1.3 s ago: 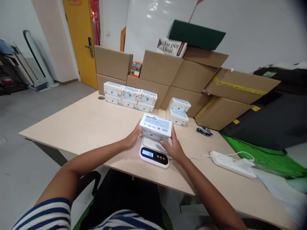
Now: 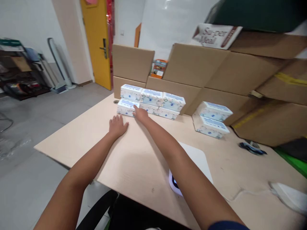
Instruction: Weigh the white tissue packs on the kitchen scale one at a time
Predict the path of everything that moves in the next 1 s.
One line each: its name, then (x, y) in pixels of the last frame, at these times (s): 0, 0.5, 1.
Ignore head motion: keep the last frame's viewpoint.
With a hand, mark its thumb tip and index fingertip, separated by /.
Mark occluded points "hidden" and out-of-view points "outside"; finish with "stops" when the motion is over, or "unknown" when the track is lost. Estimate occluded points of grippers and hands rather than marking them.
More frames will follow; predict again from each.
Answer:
white floral tissue pack: (212, 128) (212, 128) (207, 123)
right hand: (131, 116)/(133, 111) (183, 108)/(182, 106) (202, 131)/(206, 117)

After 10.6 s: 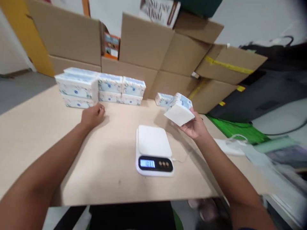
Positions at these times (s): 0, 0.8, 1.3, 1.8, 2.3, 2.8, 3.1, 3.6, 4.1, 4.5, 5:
white floral tissue pack: (179, 109) (167, 130) (164, 132) (165, 133) (163, 132) stops
right hand: (187, 110)/(182, 109) (179, 141)/(177, 140) (181, 135)/(186, 127) (186, 139)/(186, 131) (187, 139)/(186, 128) (186, 141)/(183, 127) (191, 135)/(187, 126) (192, 137)/(187, 126) (191, 136)/(187, 125) (191, 137)/(187, 125) (186, 136)/(189, 124)

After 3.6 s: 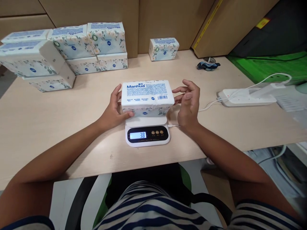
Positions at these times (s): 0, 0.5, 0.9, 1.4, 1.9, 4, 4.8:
white floral tissue pack: (147, 98) (147, 98) (147, 99) (150, 99) (149, 98) (108, 78) (78, 82)
left hand: (131, 119)/(121, 83) (125, 116)/(113, 80) (111, 96)/(116, 82) (118, 100)/(120, 87) (108, 96)/(125, 82) (97, 92)/(98, 88) (97, 92)/(101, 90)
right hand: (185, 97)/(181, 81) (185, 95)/(181, 80) (184, 96)/(182, 80) (179, 97)/(184, 78) (182, 96)/(183, 76) (118, 91)/(105, 67) (77, 90)/(78, 77)

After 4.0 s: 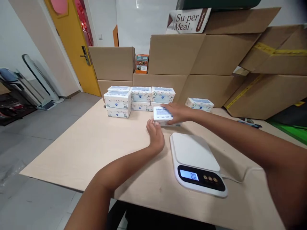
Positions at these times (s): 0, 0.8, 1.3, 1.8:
white floral tissue pack: (163, 115) (138, 113) (137, 111) (141, 108)
left hand: (154, 123)/(152, 120) (156, 123)/(153, 121) (155, 124)/(151, 122) (161, 124)/(155, 120)
right hand: (167, 126)/(160, 107) (133, 118)/(136, 109) (130, 116)/(135, 109) (195, 88)/(192, 89)

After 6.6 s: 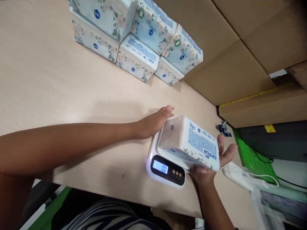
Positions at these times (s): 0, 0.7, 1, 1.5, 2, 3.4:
white floral tissue pack: (190, 142) (195, 134) (200, 137) (197, 138) (194, 137) (193, 135)
left hand: (175, 103)/(177, 108) (180, 93)/(173, 106) (186, 94)/(179, 109) (184, 104)/(181, 113) (183, 103)/(181, 112) (184, 119)/(181, 116)
right hand: (194, 170)/(234, 146) (188, 163)/(271, 156) (204, 171)/(269, 152) (205, 167)/(238, 137) (190, 164)/(216, 132) (190, 159)/(201, 134)

